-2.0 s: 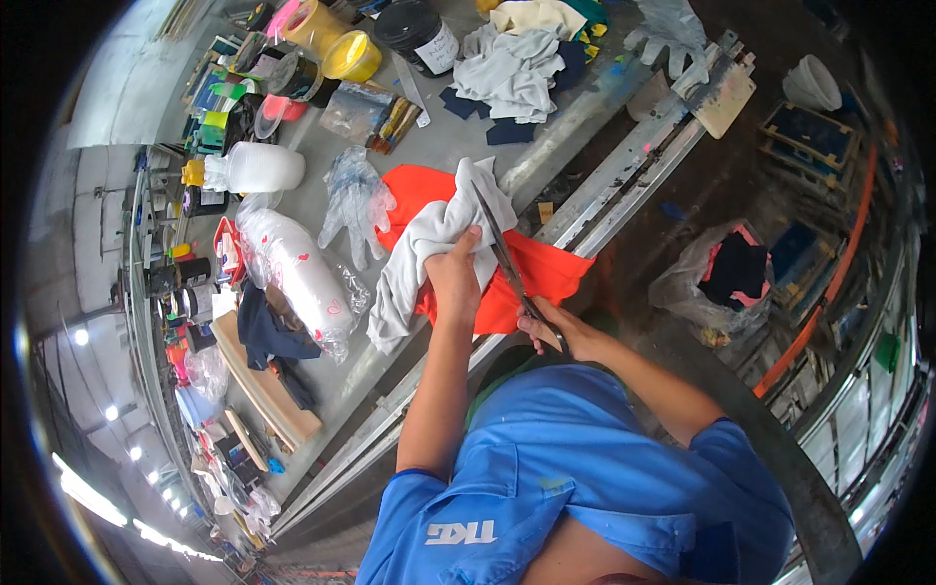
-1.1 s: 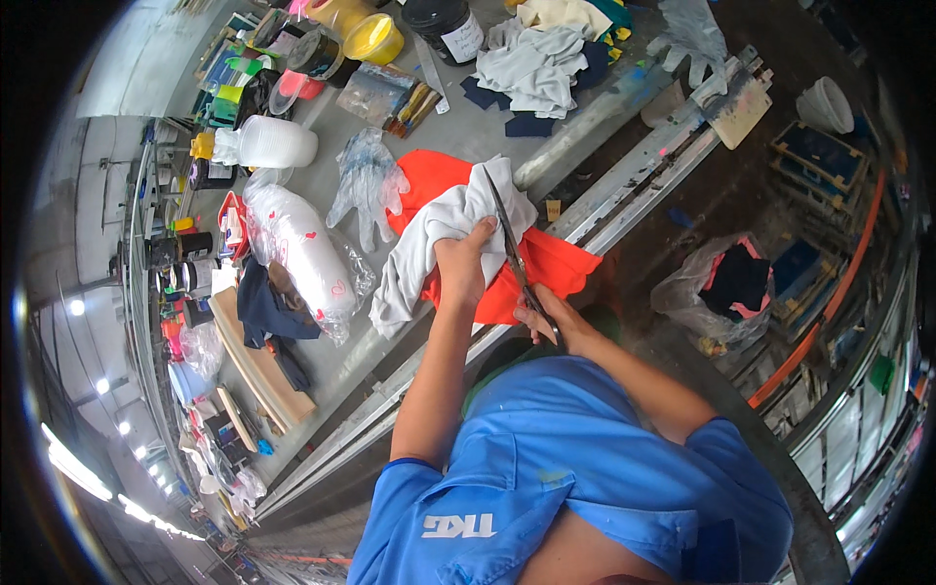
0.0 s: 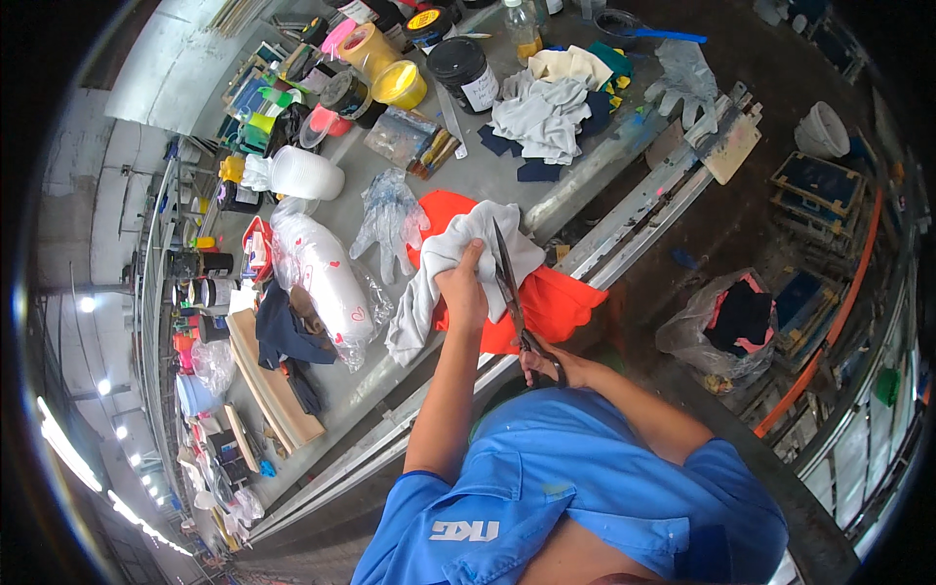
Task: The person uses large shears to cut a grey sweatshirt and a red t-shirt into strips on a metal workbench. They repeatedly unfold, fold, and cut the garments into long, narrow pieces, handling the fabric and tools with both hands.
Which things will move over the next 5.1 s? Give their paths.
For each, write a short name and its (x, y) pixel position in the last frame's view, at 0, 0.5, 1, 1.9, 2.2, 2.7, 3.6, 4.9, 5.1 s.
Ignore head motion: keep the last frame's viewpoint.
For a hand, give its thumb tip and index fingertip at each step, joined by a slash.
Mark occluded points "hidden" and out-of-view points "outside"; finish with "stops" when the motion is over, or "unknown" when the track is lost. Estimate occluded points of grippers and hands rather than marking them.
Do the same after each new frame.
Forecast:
large black-handled shears: (516, 310) (511, 298) (511, 283) (500, 283) (515, 276) (498, 233) (561, 145) (428, 287) (426, 278)
grey sweatshirt fabric: (449, 256) (450, 268) (445, 263) (432, 289) (431, 289) (439, 295) (492, 273) (357, 194) (376, 235)
left hand: (482, 242)/(468, 229) (486, 252)/(473, 241) (485, 251)/(478, 241) (472, 281)/(460, 256) (453, 292)/(442, 265) (481, 299)/(469, 280) (476, 303)/(490, 292) (356, 176)/(356, 177) (384, 217)/(371, 215)
right hand: (525, 352)/(513, 344) (506, 329)/(512, 329) (511, 315)/(512, 315) (513, 312)/(510, 310) (513, 305)/(524, 304) (486, 279)/(488, 256) (547, 201)/(550, 177) (449, 358)/(436, 324) (444, 350)/(429, 313)

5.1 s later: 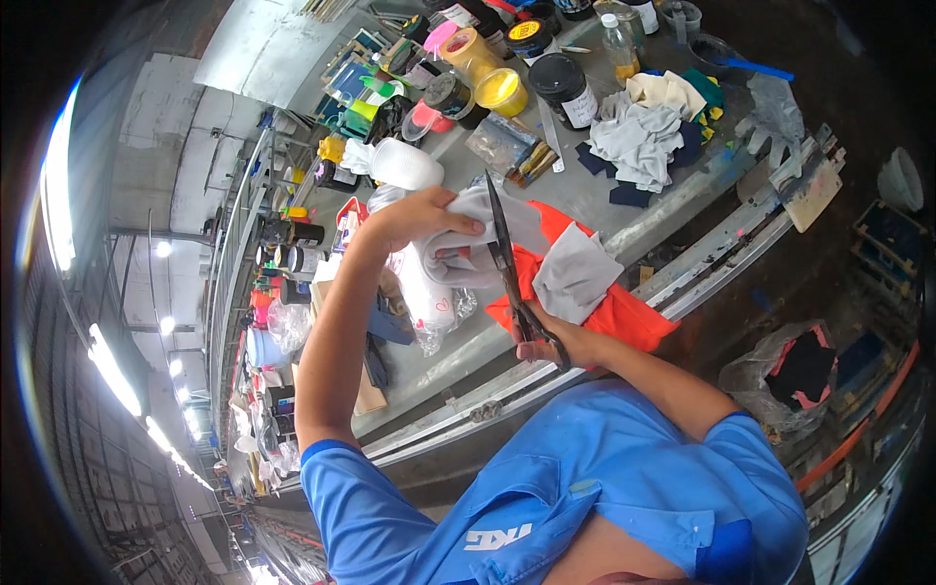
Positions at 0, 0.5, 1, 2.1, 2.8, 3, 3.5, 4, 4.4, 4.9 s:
large black-handled shears: (512, 285) (514, 277) (527, 272) (527, 278) (578, 222) (592, 222) (481, 187) (461, 139) (614, 170) (510, 275)
grey sweatshirt fabric: (471, 240) (468, 238) (483, 265) (471, 278) (445, 263) (470, 265) (471, 295) (466, 251) (503, 252) (374, 158)
left hand: (480, 225)/(468, 220) (472, 214)/(468, 224) (492, 237)/(489, 246) (489, 254)/(486, 271) (450, 227)/(457, 238) (457, 251)/(468, 247) (454, 266)/(446, 252) (481, 289)/(487, 258) (474, 268)/(488, 253) (358, 143)/(371, 147)
right hand: (517, 354)/(509, 317) (512, 331)/(526, 324) (532, 325)/(534, 303) (536, 330)/(537, 312) (575, 285)/(584, 266) (567, 288)/(579, 252) (476, 280)/(476, 227) (448, 226)/(453, 181) (572, 233)/(589, 197) (524, 338)/(515, 310)

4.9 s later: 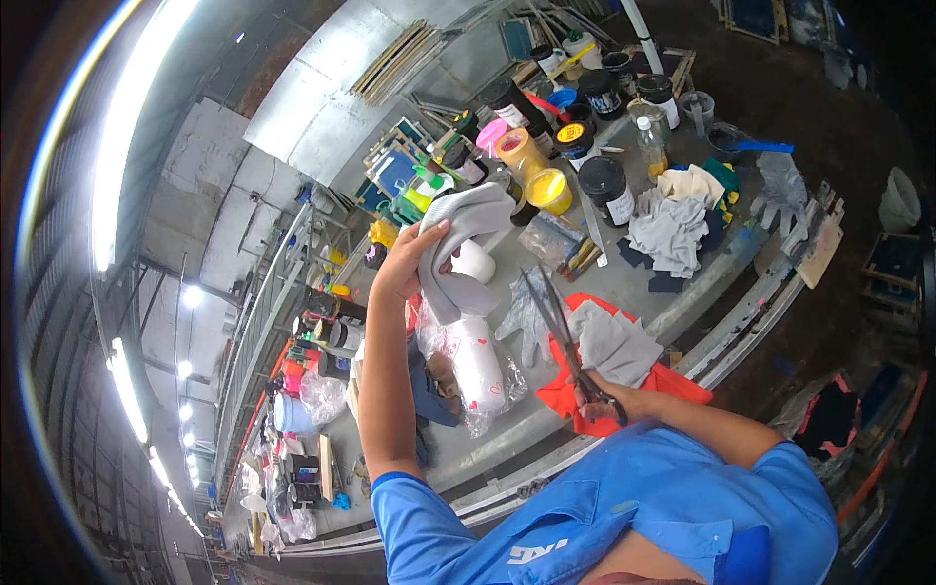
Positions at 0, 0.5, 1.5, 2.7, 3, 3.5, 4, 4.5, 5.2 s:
large black-handled shears: (570, 355) (574, 338) (568, 341) (566, 342) (560, 339) (559, 339) (567, 343) stops
grey sweatshirt fabric: (459, 241) (538, 298) (517, 263) (505, 300) (502, 301) (502, 298) (510, 310) (507, 313) (518, 316)
left hand: (448, 226)/(455, 231) (545, 294)/(540, 290) (509, 247)/(494, 242) (526, 268)/(500, 231) (515, 286)/(491, 239) (511, 265)/(493, 239) (524, 288)/(507, 249) (516, 285)/(504, 252) (524, 300)/(515, 294)
right hand: (584, 411)/(573, 387) (577, 402)/(570, 362) (578, 405)/(565, 375) (574, 416)/(567, 371) (565, 396)/(575, 374) (571, 419)/(565, 374) (571, 405)/(573, 372) (574, 409)/(576, 382) (572, 398)/(579, 382)

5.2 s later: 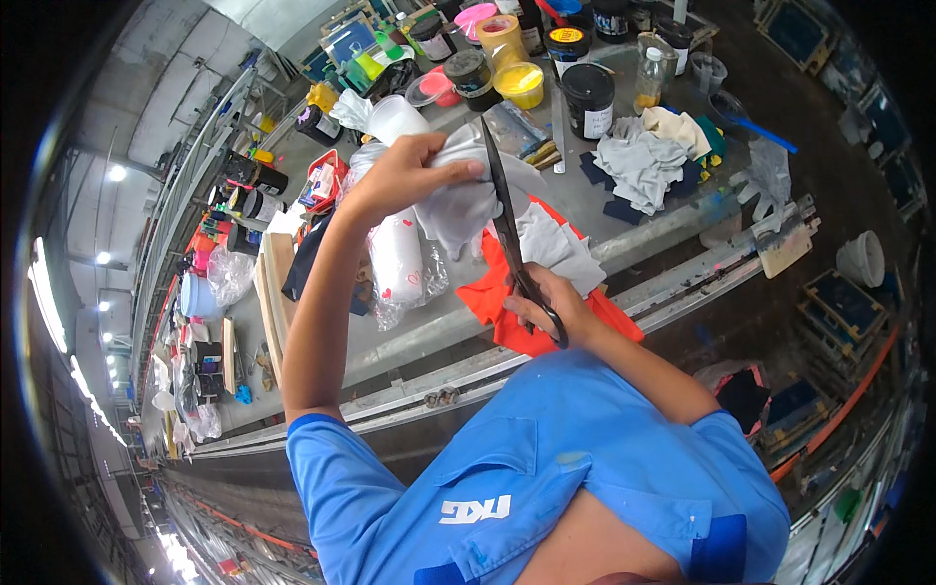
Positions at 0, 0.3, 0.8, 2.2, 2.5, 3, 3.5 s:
large black-handled shears: (513, 249) (532, 263) (570, 281) (593, 247) (574, 214) (538, 178) (616, 197)
grey sweatshirt fabric: (462, 197) (492, 220) (530, 268) (454, 248) (510, 253) (512, 241) (539, 287)
left hand: (475, 179)/(463, 171) (490, 213)/(489, 194) (536, 246)/(537, 223) (451, 207)/(462, 200) (491, 236)/(508, 233) (514, 253)/(515, 230) (507, 291)/(523, 292)
right hand: (504, 306)/(513, 290) (539, 332)/(539, 297) (572, 332)/(581, 318) (580, 314)/(585, 279) (538, 284)/(556, 235) (511, 249)/(519, 204) (580, 240)/(593, 222)

